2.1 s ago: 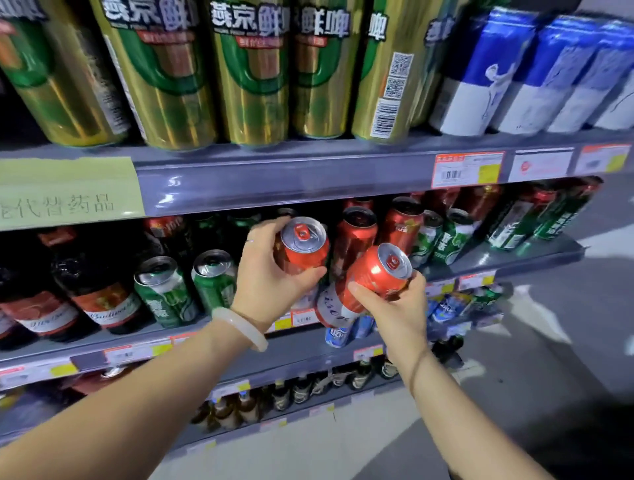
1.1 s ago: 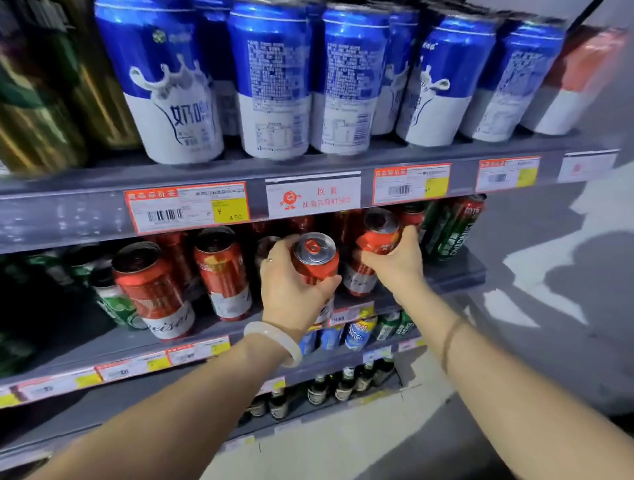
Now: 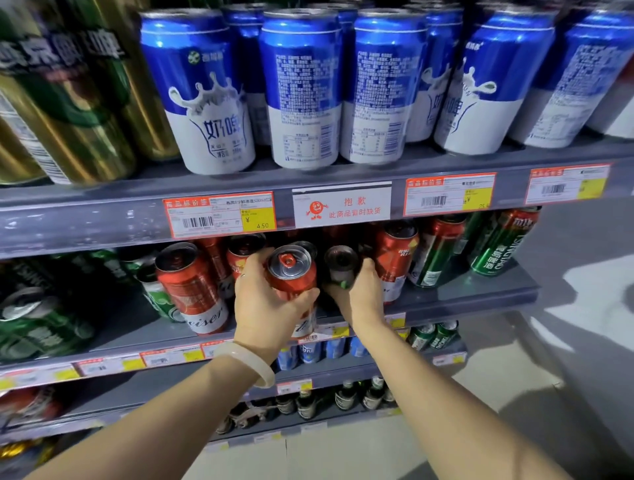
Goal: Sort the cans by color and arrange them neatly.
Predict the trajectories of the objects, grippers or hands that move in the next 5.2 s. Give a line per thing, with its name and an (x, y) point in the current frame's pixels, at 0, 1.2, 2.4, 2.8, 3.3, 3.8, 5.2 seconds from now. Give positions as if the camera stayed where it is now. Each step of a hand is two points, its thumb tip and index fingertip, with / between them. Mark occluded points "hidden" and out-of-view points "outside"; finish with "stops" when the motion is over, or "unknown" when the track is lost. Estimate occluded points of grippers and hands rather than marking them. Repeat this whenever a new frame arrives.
red Budweiser can: (293, 287) (349, 253) stops
small green beer can: (342, 269) (312, 304) outside outside outside outside (81, 290)
green and red Tsingtao can: hidden hidden outside outside outside outside (352, 303)
left hand: (317, 289)/(277, 249) (324, 333)/(296, 273) outside outside outside (47, 358)/outside (321, 273)/(307, 229)
right hand: (328, 278)/(348, 262) (301, 324)/(320, 288) outside/(2, 248) outside/(9, 244) outside/(9, 254) (49, 327)/(105, 269) (345, 317)/(378, 272)

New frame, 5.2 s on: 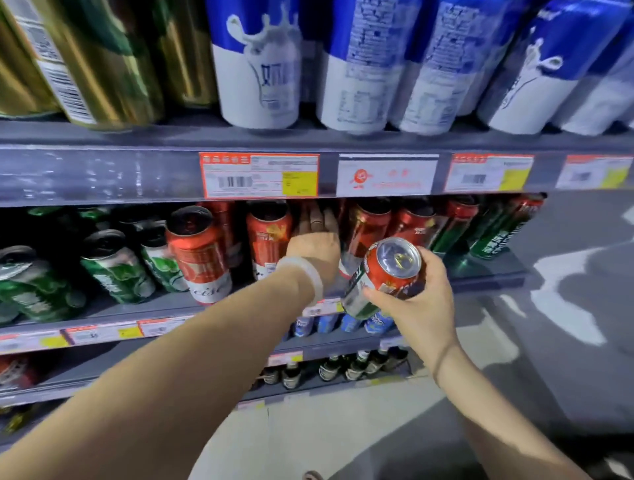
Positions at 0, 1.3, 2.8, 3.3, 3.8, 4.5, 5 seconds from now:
small green beer can: hidden (147, 292) (122, 275) (122, 275) (122, 275) (122, 275) hidden
green and red Tsingtao can: (382, 277) (313, 243) (315, 241) (313, 242) (316, 243) (361, 254) (503, 249)
red Budweiser can: (199, 253) (199, 253) (201, 249) (213, 251) (226, 250) (224, 260) (224, 260)
left hand: (334, 247)/(322, 201) (163, 302)/(135, 263) (221, 285)/(178, 252) (226, 267)/(189, 254) (254, 280)/(213, 279) (355, 284)/(343, 247) (493, 273)/(482, 244)
right hand: (364, 292)/(399, 249) (297, 238)/(326, 231) (309, 261)/(344, 238) (295, 245)/(335, 238) (293, 253)/(334, 235) (339, 275)/(373, 241) (483, 263)/(510, 242)

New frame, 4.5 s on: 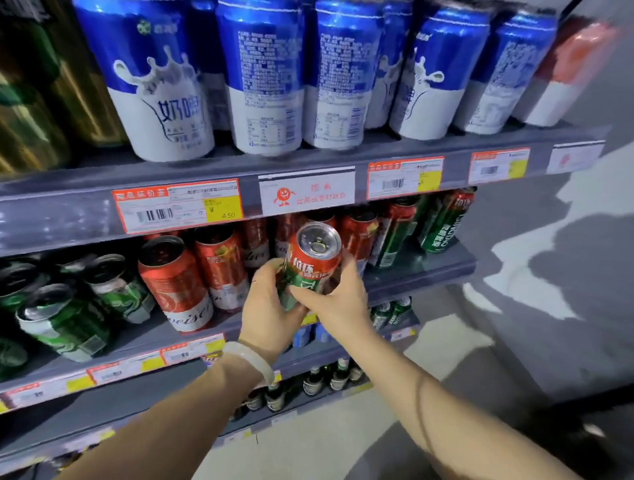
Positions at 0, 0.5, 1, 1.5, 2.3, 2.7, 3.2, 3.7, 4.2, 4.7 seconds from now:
green and red Tsingtao can: (310, 265) (444, 242) (429, 226) (420, 228) (421, 222) (425, 222) (429, 222) (427, 222) (431, 219) (423, 222)
green and red Tsingtao can: (446, 220) (446, 220) (446, 220) (446, 217) (452, 222) (456, 220) (461, 219) (461, 219) (462, 219) (456, 220)
left hand: (308, 296)/(291, 261) (439, 265)/(426, 239) (426, 244)/(413, 230) (433, 255)/(399, 237) (435, 245)/(412, 242) (440, 248)/(414, 243) (442, 252)/(420, 240) (450, 252)/(413, 238) (449, 244)/(417, 238) (440, 247)/(411, 238)
right hand: (291, 289)/(322, 251) (429, 258)/(451, 234) (428, 238)/(439, 226) (449, 238)/(462, 205) (444, 249)/(456, 222) (449, 246)/(461, 223) (450, 244)/(465, 227) (450, 244)/(464, 227) (452, 247)/(463, 224) (446, 250)/(456, 226)

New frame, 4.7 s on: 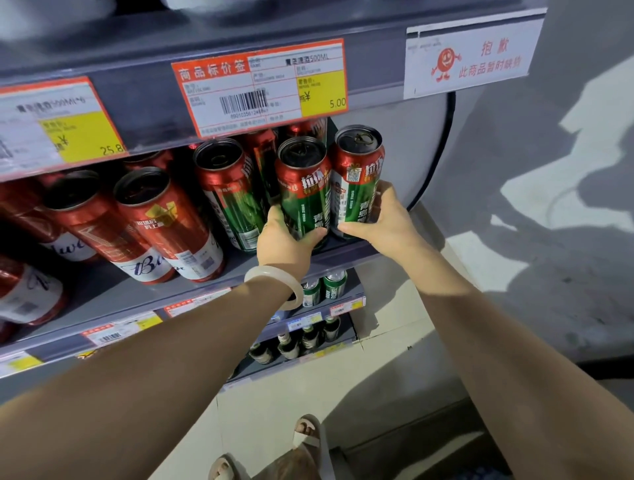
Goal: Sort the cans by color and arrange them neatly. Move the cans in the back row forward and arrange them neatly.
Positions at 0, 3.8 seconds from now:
green and red Tsingtao can: (303, 186) (290, 219)
green and red Tsingtao can: (355, 179) (340, 218)
left hand: (322, 222)/(288, 209) (217, 200)/(184, 137)
right hand: (338, 224)/(364, 186) (233, 201)/(251, 142)

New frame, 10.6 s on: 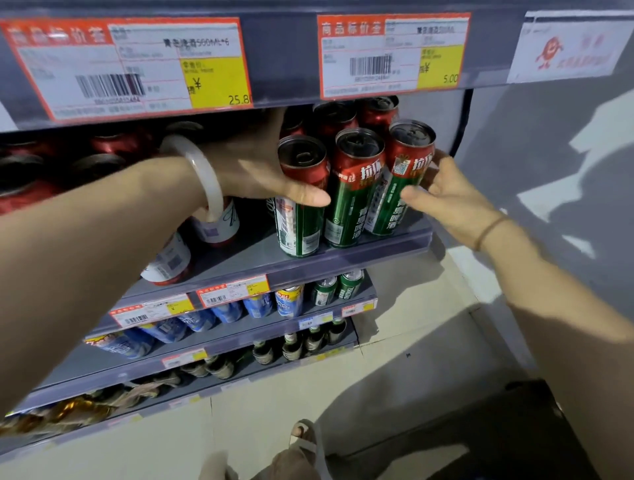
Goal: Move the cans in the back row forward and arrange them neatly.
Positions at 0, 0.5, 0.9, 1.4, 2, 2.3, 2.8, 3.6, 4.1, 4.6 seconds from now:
red Budweiser can: hidden (55, 222) (55, 222) (55, 222) (55, 222) (55, 222) (55, 222) (55, 222) (62, 216) (102, 208)
red Budweiser can: (163, 257) (163, 257) (163, 257) (163, 257) (129, 217) (150, 208) (201, 201) (246, 203) (253, 198) (253, 198)
red Budweiser can: (218, 220) (218, 220) (218, 220) (218, 220) (202, 184) (211, 182) (234, 159) (197, 161) stops
red Budweiser can: hidden hidden hidden (120, 148) (120, 148) (120, 148) (120, 148) (120, 148) (145, 179) (166, 180)
left hand: (341, 200)/(302, 89) (332, 236)/(257, 180) (317, 269)/(248, 195) (221, 287)/(172, 232) (176, 267)/(113, 233) (188, 246)/(137, 234) (227, 242)/(187, 227) (233, 267)/(217, 215) (121, 240)/(42, 236) (147, 246)/(99, 234)
right hand: (384, 193)/(411, 153) (412, 233)/(398, 179) (399, 266)/(406, 197) (223, 292)/(241, 222) (195, 229)/(234, 192) (211, 228)/(237, 203) (245, 231)/(256, 215) (243, 237)/(262, 251) (125, 201)/(184, 164) (164, 214)/(199, 189)

